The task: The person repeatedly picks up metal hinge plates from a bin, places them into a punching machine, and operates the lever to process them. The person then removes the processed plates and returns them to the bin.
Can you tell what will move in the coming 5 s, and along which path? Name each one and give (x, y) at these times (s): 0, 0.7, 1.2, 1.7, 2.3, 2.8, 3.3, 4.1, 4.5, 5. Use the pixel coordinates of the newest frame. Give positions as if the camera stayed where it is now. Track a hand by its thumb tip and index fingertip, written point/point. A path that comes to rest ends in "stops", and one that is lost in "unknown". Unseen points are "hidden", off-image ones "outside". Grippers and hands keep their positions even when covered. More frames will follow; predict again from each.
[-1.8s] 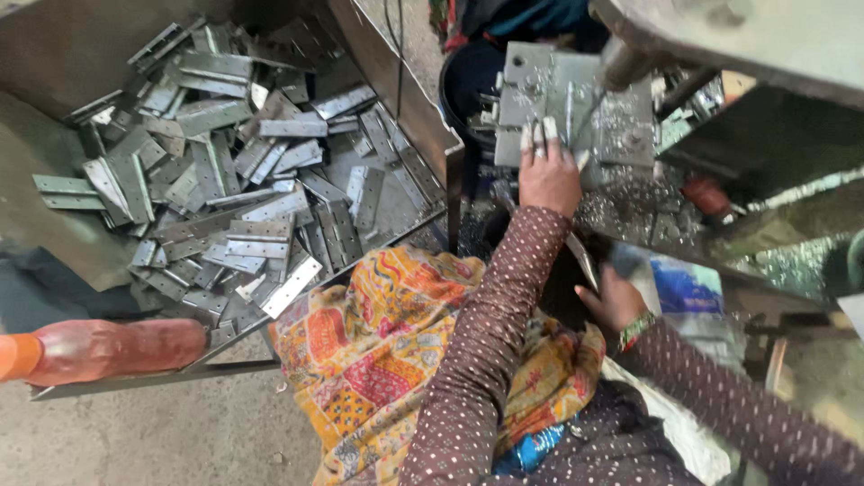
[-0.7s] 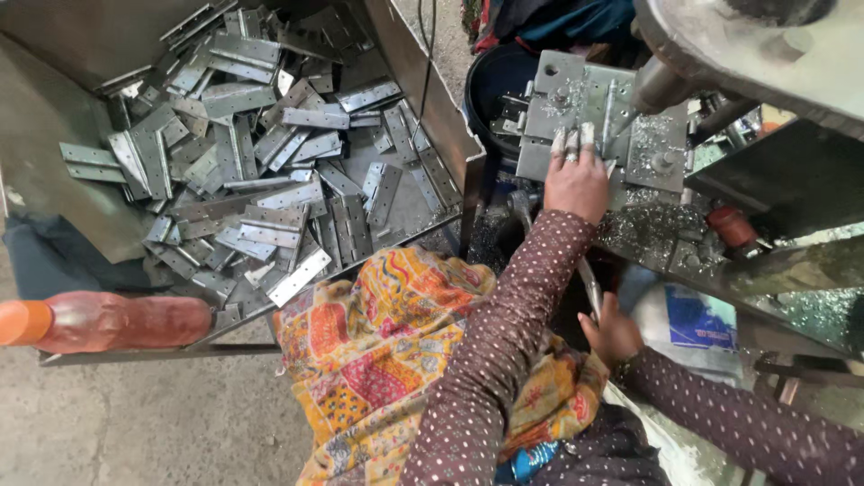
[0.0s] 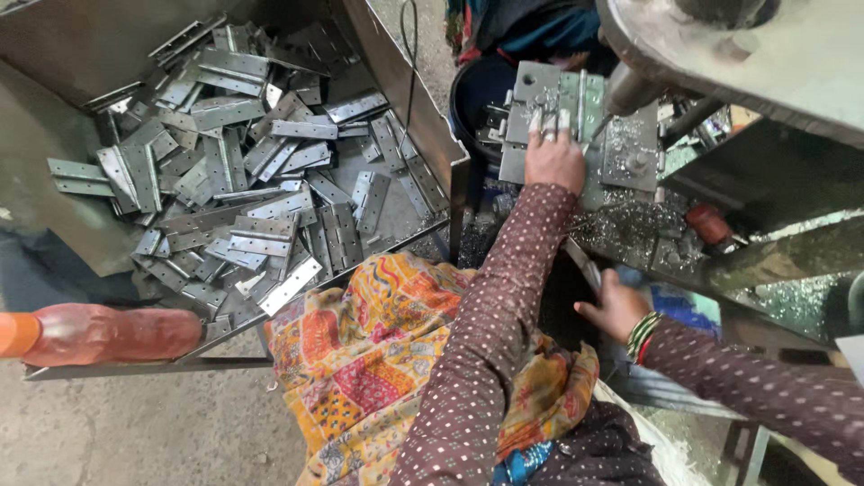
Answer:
metal machine lever: (581, 261) (585, 254) (587, 277) (574, 249) (576, 271) (586, 259) (585, 254) (563, 272) (590, 254) (581, 265)
steel hinge plate: (581, 107) (588, 108) (577, 213) (560, 163) (579, 153) (573, 156) (571, 143) (570, 136) (581, 123) (582, 119)
left hand: (577, 148)/(569, 146) (573, 165)/(573, 159) (583, 216)/(583, 199) (572, 182)/(543, 165) (577, 194)/(570, 179) (571, 199)/(561, 177) (566, 184)/(559, 169) (565, 179)/(559, 166) (573, 174)/(568, 166) (574, 172)/(572, 158)
right hand: (581, 302)/(608, 280) (592, 286)/(614, 265) (610, 268)/(645, 240) (569, 296)/(602, 263) (570, 305)/(596, 285) (574, 293)/(596, 271) (577, 292)/(598, 269) (560, 311)/(581, 286) (578, 294)/(605, 271) (576, 297)/(598, 273)

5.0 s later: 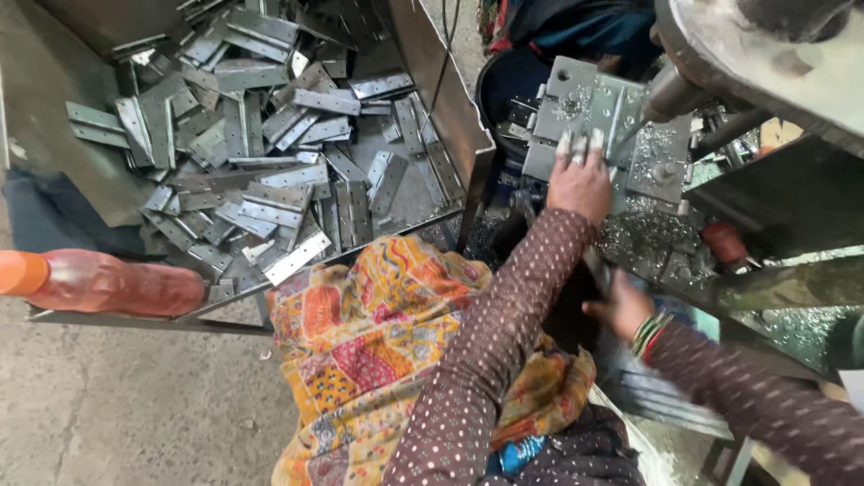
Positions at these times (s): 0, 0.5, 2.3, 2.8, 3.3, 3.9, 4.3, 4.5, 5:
metal machine lever: (594, 265) (575, 263) hidden (597, 232) (570, 253) (574, 248) (596, 232) (579, 250) (588, 242)
steel hinge plate: (616, 115) (606, 90) hidden (597, 53) (597, 53) hidden hidden hidden hidden
steel hinge plate: (274, 205) hidden (472, 221) (574, 135) (571, 118) (583, 90) (598, 73) (598, 80) (600, 82)
left hand: (601, 169)/(600, 154) (601, 155)/(593, 154) (502, 211)/(524, 198) (574, 179)/(566, 162) (569, 169)/(565, 157) (587, 140)/(579, 128) (595, 138)/(591, 134) stops
right hand: (586, 296)/(611, 275) (568, 307)/(590, 289) (520, 249)/(533, 252) (577, 258)/(598, 249) (564, 283)/(588, 264) (565, 281)/(588, 261) (578, 274)/(608, 251) (568, 279)/(596, 255) (576, 276)/(605, 259)

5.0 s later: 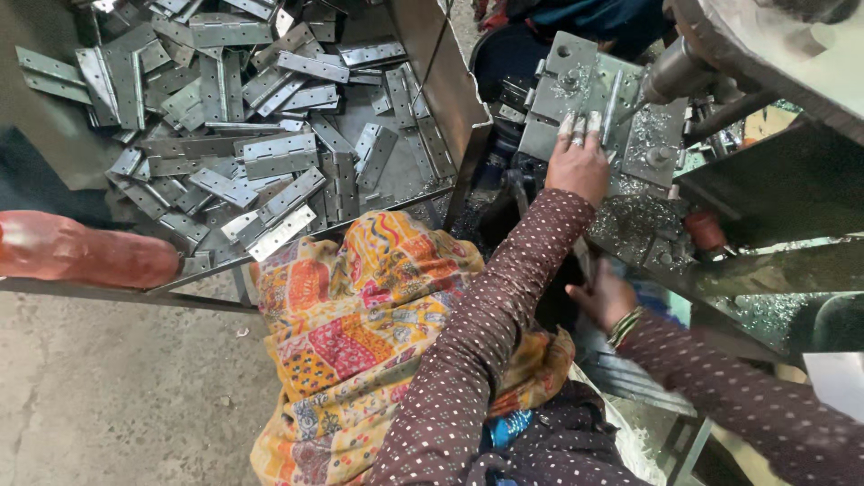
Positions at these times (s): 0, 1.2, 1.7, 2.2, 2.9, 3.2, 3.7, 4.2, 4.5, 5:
metal machine lever: (582, 255) (607, 260) (606, 265) (606, 265) (597, 252) (573, 270) (579, 263) (594, 246) (569, 270) (578, 257)
steel hinge plate: (610, 105) (599, 156) (650, 155) (592, 160) (599, 143) (603, 142) (596, 129) (607, 114) (607, 113) (631, 81)
left hand: (598, 159)/(594, 150) (590, 204)/(584, 193) (639, 184)/(639, 171) (584, 184)/(563, 153) (589, 192)/(583, 171) (591, 187)/(585, 170) (595, 168)/(587, 155) (595, 165)/(590, 153) (595, 168)/(591, 154) (610, 135)/(603, 124)
right hand: (570, 289)/(598, 271) (626, 244)/(665, 218) (630, 251)/(671, 230) (619, 257)/(648, 235) (582, 275)/(612, 234) (555, 303)/(576, 274) (568, 294)/(596, 267) (578, 282)/(607, 261) (550, 307)/(574, 290) (564, 291)/(588, 273)

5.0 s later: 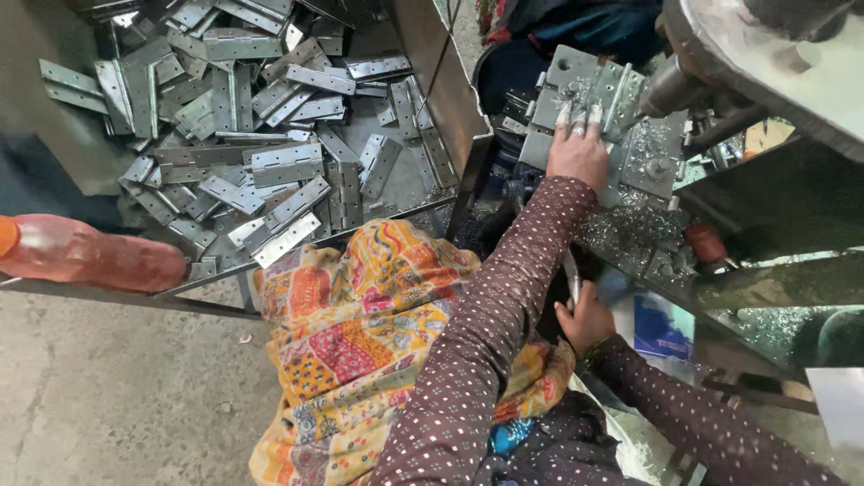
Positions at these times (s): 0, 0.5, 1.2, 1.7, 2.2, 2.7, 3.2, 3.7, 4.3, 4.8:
metal machine lever: (570, 269) (564, 247) (568, 242) (555, 246) (565, 258) (577, 258) (566, 273) (557, 286) (556, 278) (564, 264)
steel hinge plate: (617, 99) (594, 111) (594, 111) (594, 111) (594, 111) (594, 111) (594, 111) (594, 111) hidden hidden
steel hinge plate: (297, 204) (297, 204) (289, 196) (317, 194) (558, 162) (575, 171) (583, 156) (584, 167) (588, 138) (594, 121)
left hand: (597, 150)/(591, 140) (453, 214)/(442, 195) (272, 210)/(267, 203) (308, 218)/(290, 198) (560, 193)/(557, 160) (570, 211)/(562, 194) (573, 195)/(570, 177) (572, 199)/(567, 178) (572, 180)/(572, 162) (584, 166)/(580, 161)
right hand: (556, 302)/(579, 285) (575, 292)/(596, 284) (575, 286)/(596, 270) (560, 294)/(590, 283) (555, 293)/(587, 269) (562, 283)/(593, 268) (551, 304)/(575, 284) (540, 309)/(563, 287) (542, 303)/(566, 289) (556, 297)/(583, 280)

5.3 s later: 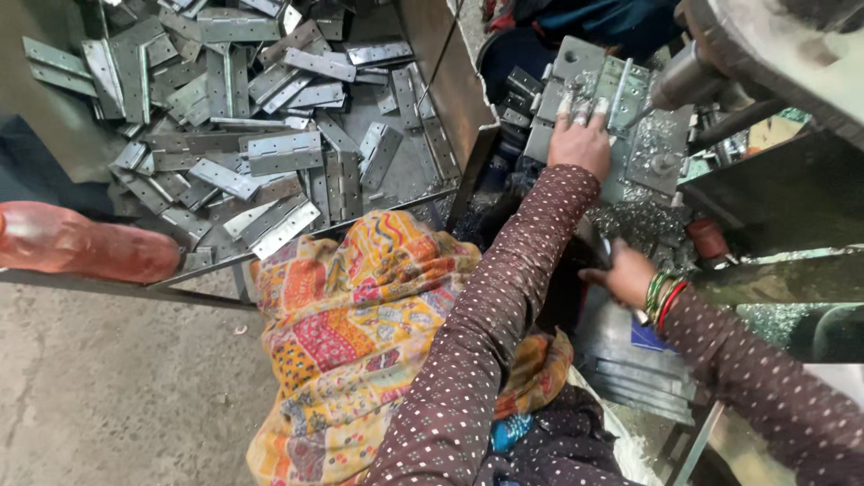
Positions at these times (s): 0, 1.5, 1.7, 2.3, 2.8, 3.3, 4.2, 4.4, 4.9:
metal machine lever: (599, 243) (592, 255) (588, 258) (584, 248) (590, 254) (576, 261) (590, 258) (572, 275) (576, 263)
steel hinge plate: (618, 93) (594, 174) (584, 185) (570, 140) (602, 148) (600, 145) (601, 129) (605, 133) (612, 113)
left hand: (600, 144)/(598, 145) (567, 209)/(569, 191) (606, 198)/(603, 183) (559, 152)/(545, 134) (589, 190)/(583, 174) (588, 186)/(585, 172) (592, 171)/(588, 163) (589, 173)/(586, 162) (600, 160)/(597, 149)
right hand: (586, 279)/(612, 261) (574, 281)/(598, 280) (571, 283)/(592, 282) (570, 281)/(597, 277) (575, 279)/(603, 266) (563, 289)/(595, 269) (569, 287)/(600, 270) (553, 305)/(576, 292) (567, 290)/(590, 272)

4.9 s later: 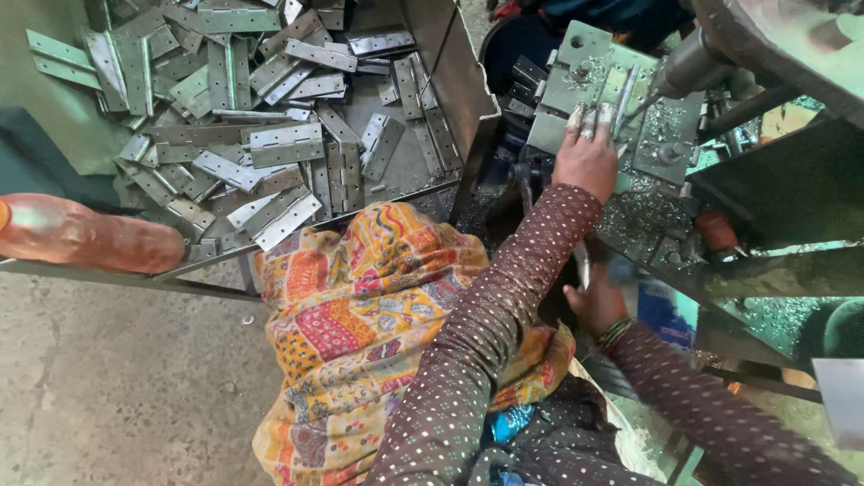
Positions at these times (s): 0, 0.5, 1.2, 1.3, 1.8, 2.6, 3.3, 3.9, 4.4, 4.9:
metal machine lever: (581, 255) (592, 231) (575, 236) (575, 233) (579, 236) (562, 237) (603, 245) (577, 251) stops
steel hinge plate: (622, 100) (625, 77) hidden hidden hidden (617, 82) (617, 82) (617, 82) hidden hidden
steel hinge plate: (283, 217) (283, 217) (283, 217) (283, 217) (294, 215) (359, 183) (605, 155) (606, 132) (616, 104) (623, 91)
left hand: (608, 149)/(605, 137) (604, 137)/(601, 134) (434, 194)/(425, 174) (349, 194)/(338, 181) (290, 213)/(292, 211) (353, 217)/(345, 194) (601, 189)/(595, 165) (602, 170)/(592, 152) (599, 154)/(598, 141) (613, 140)/(612, 128)
right hand: (571, 282)/(595, 264) (580, 278)/(612, 266) (575, 284)/(606, 282) (577, 286)/(610, 284) (582, 284)/(608, 282) (564, 288)/(592, 276) (586, 266)/(620, 261) (563, 286)/(594, 261) (558, 283)/(585, 269) (565, 279)/(593, 259)

